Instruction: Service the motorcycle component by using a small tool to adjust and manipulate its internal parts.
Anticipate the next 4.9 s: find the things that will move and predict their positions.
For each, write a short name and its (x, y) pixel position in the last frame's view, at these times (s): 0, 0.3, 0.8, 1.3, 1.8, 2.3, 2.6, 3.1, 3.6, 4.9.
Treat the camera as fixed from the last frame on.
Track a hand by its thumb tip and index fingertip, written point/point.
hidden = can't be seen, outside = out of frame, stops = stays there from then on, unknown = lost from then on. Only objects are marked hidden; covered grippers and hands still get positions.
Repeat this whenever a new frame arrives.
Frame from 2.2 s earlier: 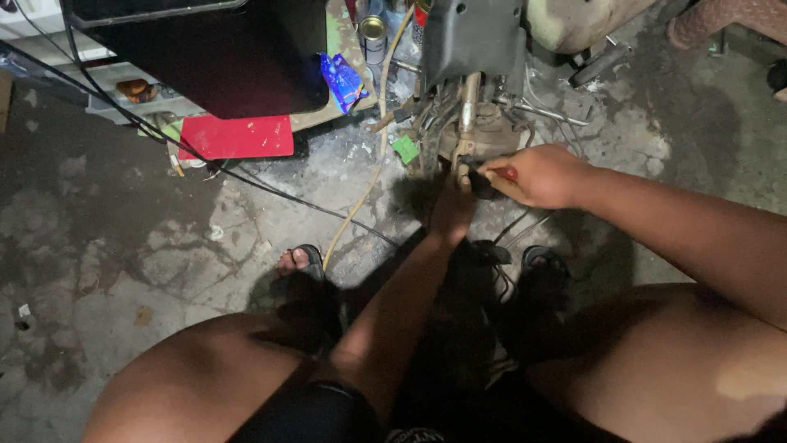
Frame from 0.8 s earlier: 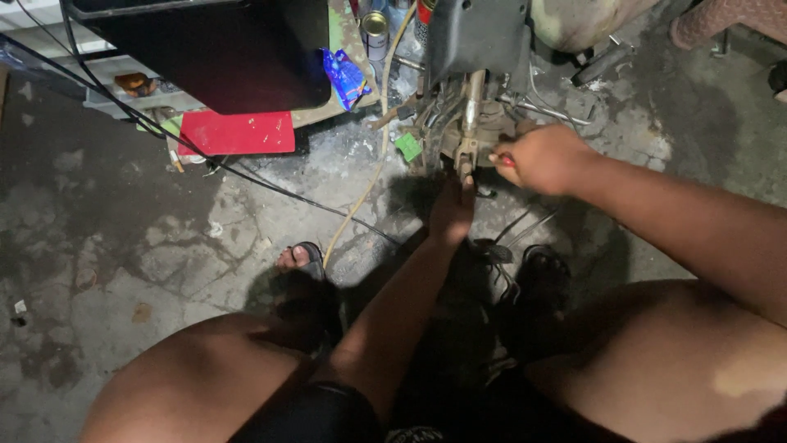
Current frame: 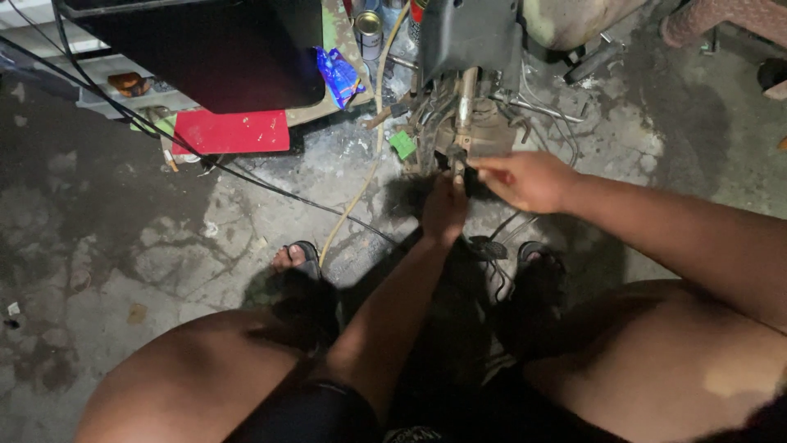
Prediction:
red-handled brush: (484, 170) (487, 175) (516, 203) (537, 185) (553, 185) (535, 165) (525, 132) (549, 111) (538, 120) (521, 120)
left hand: (457, 178)/(455, 182) (445, 177)/(450, 176) (450, 193)/(454, 200) (496, 239)/(489, 240) (480, 246)/(447, 233) (394, 211)/(383, 192) (397, 170)/(377, 133) (417, 152)/(379, 111) (388, 154)/(390, 157) (447, 97)/(444, 96)
right hand: (488, 179)/(471, 170) (488, 186)/(478, 179) (512, 218)/(537, 227) (533, 198)/(555, 210) (550, 201)/(574, 211) (529, 177)/(550, 178) (518, 143)/(547, 149) (529, 114)/(564, 135) (518, 134)/(559, 147) (506, 129)/(535, 139)

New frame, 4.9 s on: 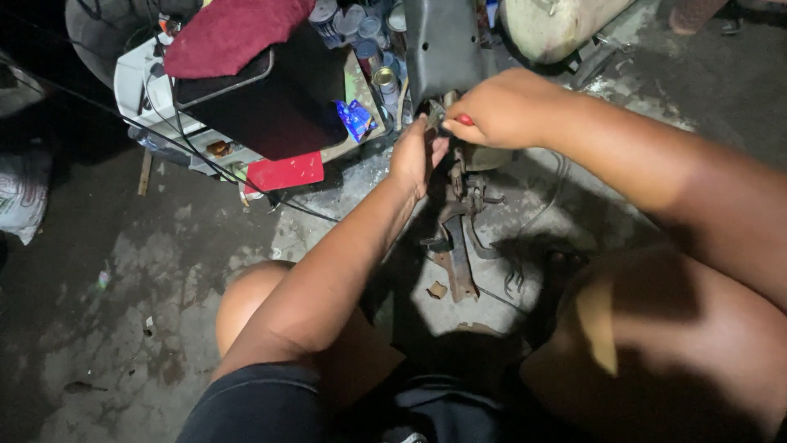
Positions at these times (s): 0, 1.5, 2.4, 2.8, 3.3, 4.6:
red-handled brush: (462, 121) (454, 98) (492, 59) (471, 88) (480, 92) (527, 155)
small green sponge: hidden (452, 128) (446, 120) (452, 123) (457, 124) (417, 164)
left hand: (422, 117)/(429, 118) (463, 136)/(452, 111) (457, 128)/(454, 120) (462, 131)/(456, 128) (465, 131)/(459, 130) (410, 134)/(406, 138)
right hand: (450, 129)/(479, 134) (450, 119)/(477, 123) (466, 95)/(462, 82) (456, 115)/(450, 105) (466, 117)/(462, 106) (530, 176)/(547, 175)

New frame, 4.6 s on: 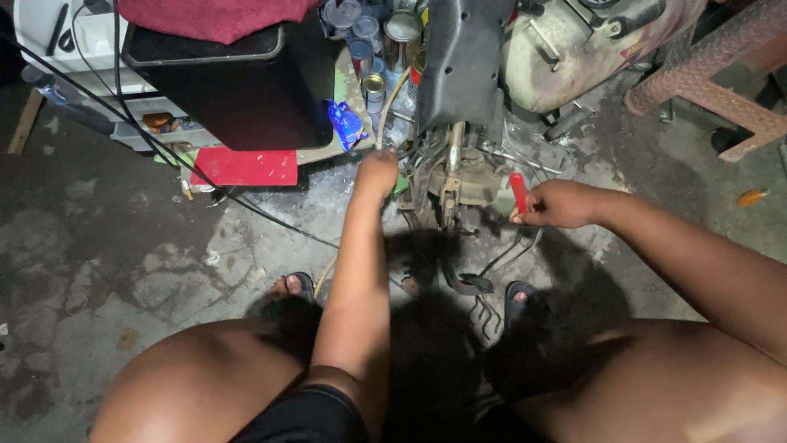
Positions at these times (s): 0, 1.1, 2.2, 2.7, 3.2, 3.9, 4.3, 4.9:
red-handled brush: (520, 201) (502, 126) (484, 189) (480, 198) (474, 184) (473, 178) (469, 189) (467, 186)
left hand: (398, 152)/(389, 155) (467, 155)/(459, 142) (449, 202)/(444, 201) (461, 211)/(455, 217) stops
right hand: (521, 222)/(534, 222) (489, 133)/(482, 129) (473, 195)/(468, 192) (468, 204)/(463, 198) (460, 190)/(464, 189) (465, 188)/(498, 196) (453, 193)/(458, 191) (453, 196)/(473, 198)

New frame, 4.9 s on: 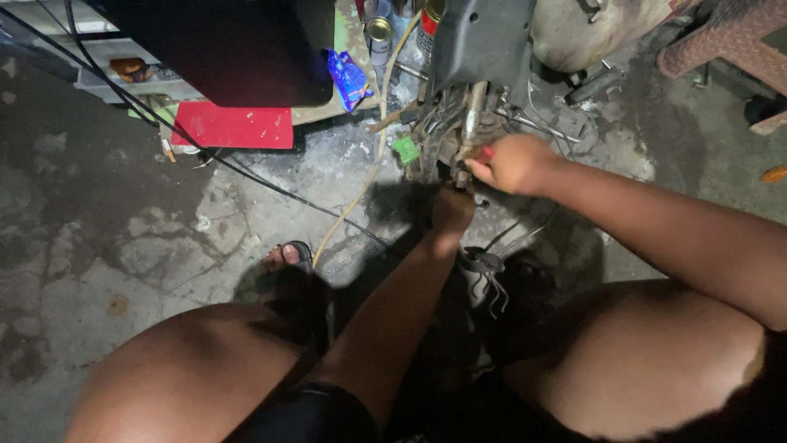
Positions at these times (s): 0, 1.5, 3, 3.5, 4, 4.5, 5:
red-handled brush: (482, 155) (489, 150) (488, 158) (495, 159) (489, 157) (467, 137) (479, 131)
right hand: (466, 166)/(488, 169) (470, 158)/(485, 166) (476, 167)/(476, 162) (483, 176)/(476, 165) (473, 173)/(468, 157) (465, 173)/(474, 167) (467, 162)/(474, 162)

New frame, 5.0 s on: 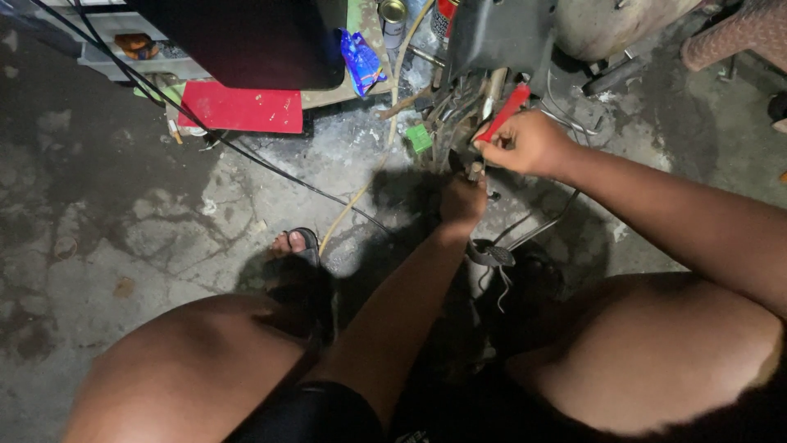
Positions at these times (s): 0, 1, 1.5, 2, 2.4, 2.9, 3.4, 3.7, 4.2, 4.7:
red-handled brush: (498, 121) (506, 138) (512, 138) (508, 139) (506, 139) (510, 152) (508, 145) (509, 148) (546, 160) (557, 190)
left hand: (481, 173)/(474, 183) (480, 173)/(475, 182) (478, 173)/(471, 180) (477, 172)/(472, 180) (477, 173)/(472, 182) (477, 174)/(472, 182) (471, 184)/(466, 189) (475, 181)/(464, 182) (492, 185)/(481, 191) (449, 168)/(476, 189)
right hand: (484, 153)/(491, 153) (495, 152)/(492, 148) (510, 150)/(511, 142) (502, 143)/(509, 139) (503, 148)/(513, 146) (504, 165)/(514, 169) (500, 167)/(514, 170) (501, 171)/(523, 178) (533, 181)/(537, 202) (554, 213)/(562, 216)

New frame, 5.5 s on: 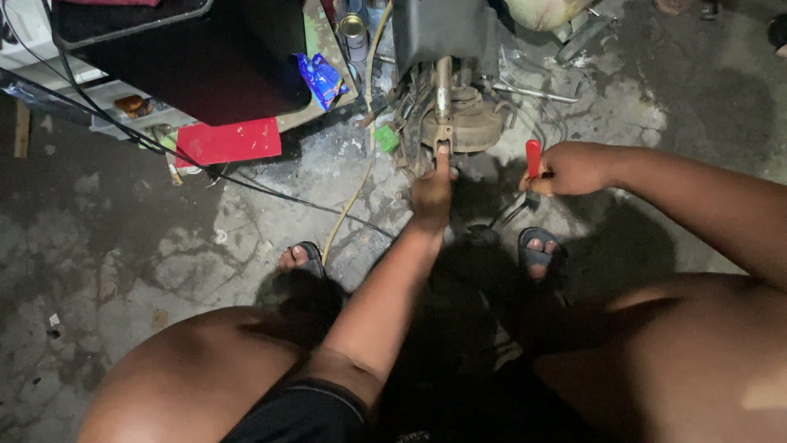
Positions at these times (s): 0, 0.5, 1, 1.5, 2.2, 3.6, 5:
red-handled brush: (532, 166) (531, 166) (529, 167) (529, 167) (515, 157) (445, 160) (450, 140)
metal shaft with universal joint: (444, 130) (444, 130) (443, 129) (443, 126) (443, 127) (445, 128) (448, 111)
left hand: (447, 148)/(459, 179) (447, 148)/(462, 177) (437, 153)/(457, 179) (438, 150)/(449, 178) (440, 153)/(450, 180) (445, 184)/(453, 189) (474, 215)/(463, 197)
right hand: (525, 185)/(549, 194) (527, 184)/(551, 196) (524, 185)/(551, 195) (522, 185)/(552, 196) (520, 180)/(538, 189) (437, 186)/(468, 171) (449, 182)/(441, 136)

